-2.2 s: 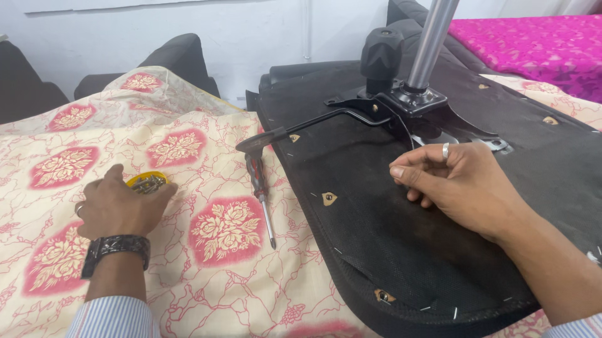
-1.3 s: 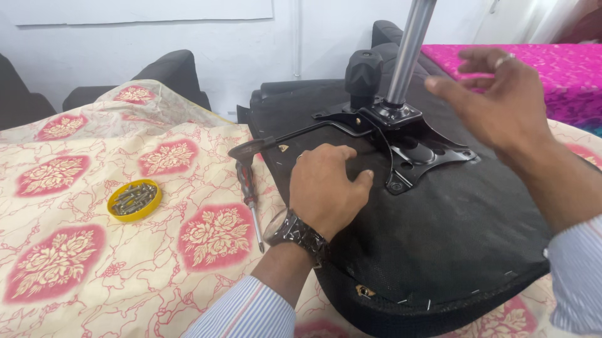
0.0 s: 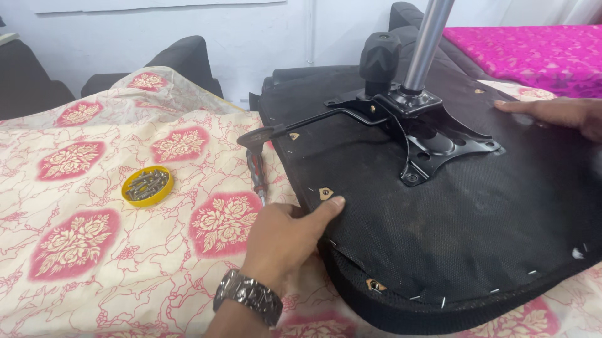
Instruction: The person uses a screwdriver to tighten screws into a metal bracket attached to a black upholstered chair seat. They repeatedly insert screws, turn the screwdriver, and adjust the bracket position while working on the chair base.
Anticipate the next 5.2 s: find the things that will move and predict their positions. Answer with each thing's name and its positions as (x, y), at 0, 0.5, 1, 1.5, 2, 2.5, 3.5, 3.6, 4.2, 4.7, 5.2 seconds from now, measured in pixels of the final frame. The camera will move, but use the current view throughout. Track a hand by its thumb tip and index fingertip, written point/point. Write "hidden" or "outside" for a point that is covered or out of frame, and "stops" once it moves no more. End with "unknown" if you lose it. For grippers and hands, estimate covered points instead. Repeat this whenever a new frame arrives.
black chair seat with metal bracket and post: (439, 171) (439, 173) (438, 170) (425, 168) (413, 166) (427, 177) (437, 179) (438, 179) (435, 179) (435, 179) (443, 177)
left hand: (339, 206)/(314, 222) (341, 160)/(275, 153) (340, 157)/(308, 158) (325, 153)/(304, 153) (316, 154)/(277, 165) (393, 181)/(372, 158) (392, 192)/(382, 165) (392, 192)/(382, 166) (393, 191)/(382, 165) (391, 192)/(381, 168) (385, 186)/(380, 165)
right hand: (500, 109)/(522, 136) (500, 103)/(514, 118) (510, 109)/(530, 114) (517, 123)/(562, 139) (500, 126)/(542, 133) (387, 33)/(398, 55) (415, 8)/(411, 51) (417, 8)/(412, 51) (415, 10)/(411, 51) (401, 46)/(433, 38) (473, 62)/(473, 62)

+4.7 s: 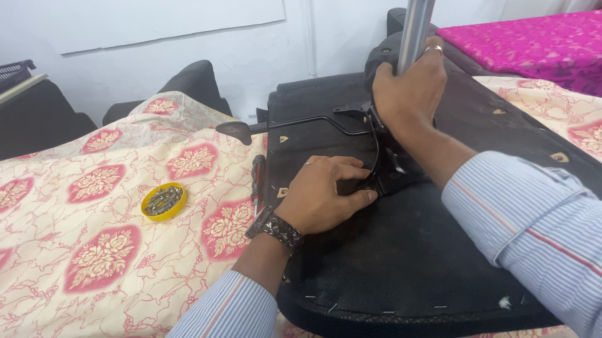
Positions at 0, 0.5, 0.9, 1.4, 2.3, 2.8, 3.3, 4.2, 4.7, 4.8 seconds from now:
red and black screwdriver: (257, 192) (257, 192) (257, 192) (257, 192) (257, 192) (255, 194) (254, 195) (242, 201) (302, 230) (303, 226)
left hand: (373, 196)/(366, 174) (367, 191)/(364, 172) (365, 182)/(367, 172) (365, 182)/(368, 172) (361, 183)/(370, 172) (304, 182)/(301, 174) (262, 196)/(244, 197) (250, 193)/(259, 205) (303, 248)/(320, 241) (293, 248)/(310, 236)
right hand: (382, 59)/(412, 50) (451, 69)/(455, 68) (442, 143)/(446, 120) (443, 151)/(459, 157) (441, 152)/(464, 160) (502, 121)/(513, 121) (545, 151)/(556, 166) (499, 124)/(512, 123) (313, 179)/(311, 182) (317, 182)/(318, 189)

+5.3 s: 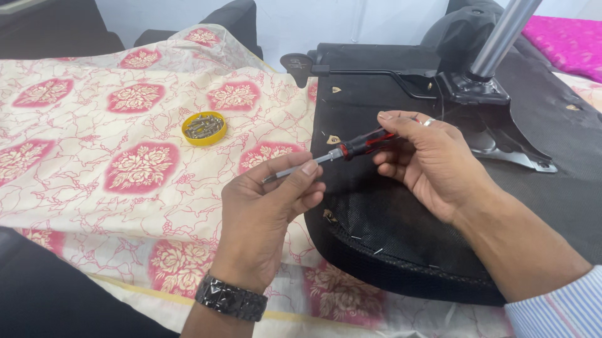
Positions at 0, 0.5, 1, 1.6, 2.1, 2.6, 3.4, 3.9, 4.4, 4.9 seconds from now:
red and black screwdriver: (342, 150) (357, 148) (354, 127) (343, 111) (237, 128) (243, 133) (231, 133) (220, 130) (232, 126) (232, 126)
left hand: (305, 169)/(309, 160) (318, 163)/(326, 152) (324, 122)/(328, 121) (341, 110)/(339, 98) (247, 102)/(243, 106) (248, 137)/(231, 140) (235, 140)/(218, 147) (223, 137)/(207, 146) (284, 121)/(271, 116) (395, 158)/(384, 140)
right hand: (388, 117)/(384, 122) (405, 120)/(391, 116) (405, 114)/(395, 134) (354, 151)/(354, 164) (344, 179)/(347, 176) (342, 174)/(343, 174) (344, 172)/(346, 175) (346, 173)/(347, 174) (349, 172)/(350, 175) (453, 138)/(446, 146)

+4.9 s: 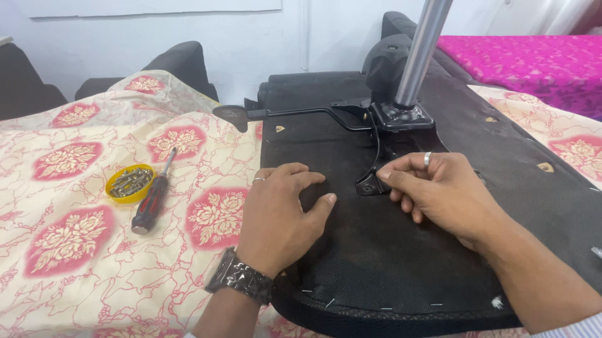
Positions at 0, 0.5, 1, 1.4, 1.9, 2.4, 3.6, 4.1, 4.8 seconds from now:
red and black screwdriver: (157, 189) (157, 189) (157, 189) (157, 189) (163, 181) (175, 184) (515, 118) (479, 143) (480, 141)
left hand: (330, 198)/(320, 180) (329, 193)/(320, 177) (326, 191)/(317, 176) (292, 173)/(285, 168) (162, 197)/(136, 190) (175, 192)/(153, 190) (387, 176)/(368, 168) (371, 170)/(372, 165) (370, 172)/(371, 167)
right hand: (380, 174)/(378, 180) (371, 179)/(375, 182) (370, 179)/(371, 181) (369, 179)/(369, 182) (369, 181)/(368, 184) (365, 181)/(368, 188) (517, 128)/(519, 134) (490, 153)/(491, 146) (488, 153)/(494, 149)

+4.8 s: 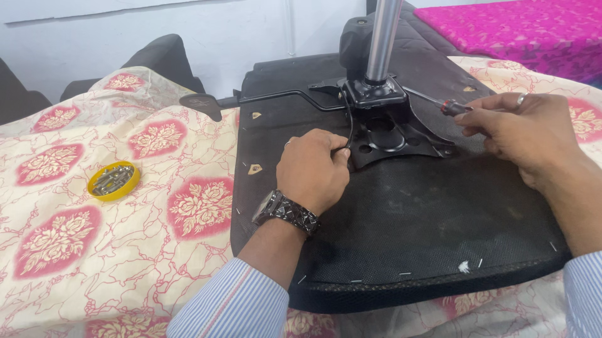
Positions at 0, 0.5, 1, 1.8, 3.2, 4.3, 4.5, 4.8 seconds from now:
red and black screwdriver: (451, 108) (491, 79) (506, 63) (488, 96) (445, 124) (409, 139) (409, 138) (416, 141)
left hand: (345, 152)/(347, 147) (345, 153)/(346, 147) (343, 154)/(344, 146) (344, 153)/(343, 146) (347, 155)/(346, 144) (349, 156)/(348, 146) (350, 157)/(346, 147) (337, 139)/(344, 139)
right hand: (465, 120)/(472, 115) (501, 95)/(506, 93) (549, 68)/(537, 74) (548, 75)/(539, 91) (488, 109)/(495, 114) (430, 146)/(439, 150) (427, 148)/(445, 148) (437, 152)/(447, 156)

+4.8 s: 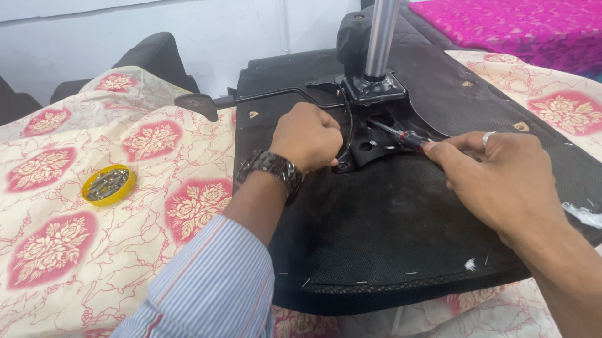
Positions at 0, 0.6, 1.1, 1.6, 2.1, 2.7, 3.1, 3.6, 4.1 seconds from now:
red and black screwdriver: (411, 140) (414, 134) (421, 138) (433, 126) (422, 129) (425, 136) (420, 139) (423, 134) (413, 141)
left hand: (331, 137)/(338, 137) (337, 115)/(336, 120) (322, 107)/(323, 105) (334, 107)/(340, 87) (340, 101)/(341, 81) (370, 130)/(373, 121) (381, 127)/(377, 120) (377, 128)/(377, 121) (382, 128)/(378, 123)
right hand: (432, 150)/(442, 154) (438, 158)/(444, 133) (465, 129)/(462, 152) (496, 111)/(469, 134) (475, 110)/(455, 130) (466, 121)/(469, 133) (425, 151)/(457, 143) (455, 128)/(455, 148) (424, 153)/(445, 154)

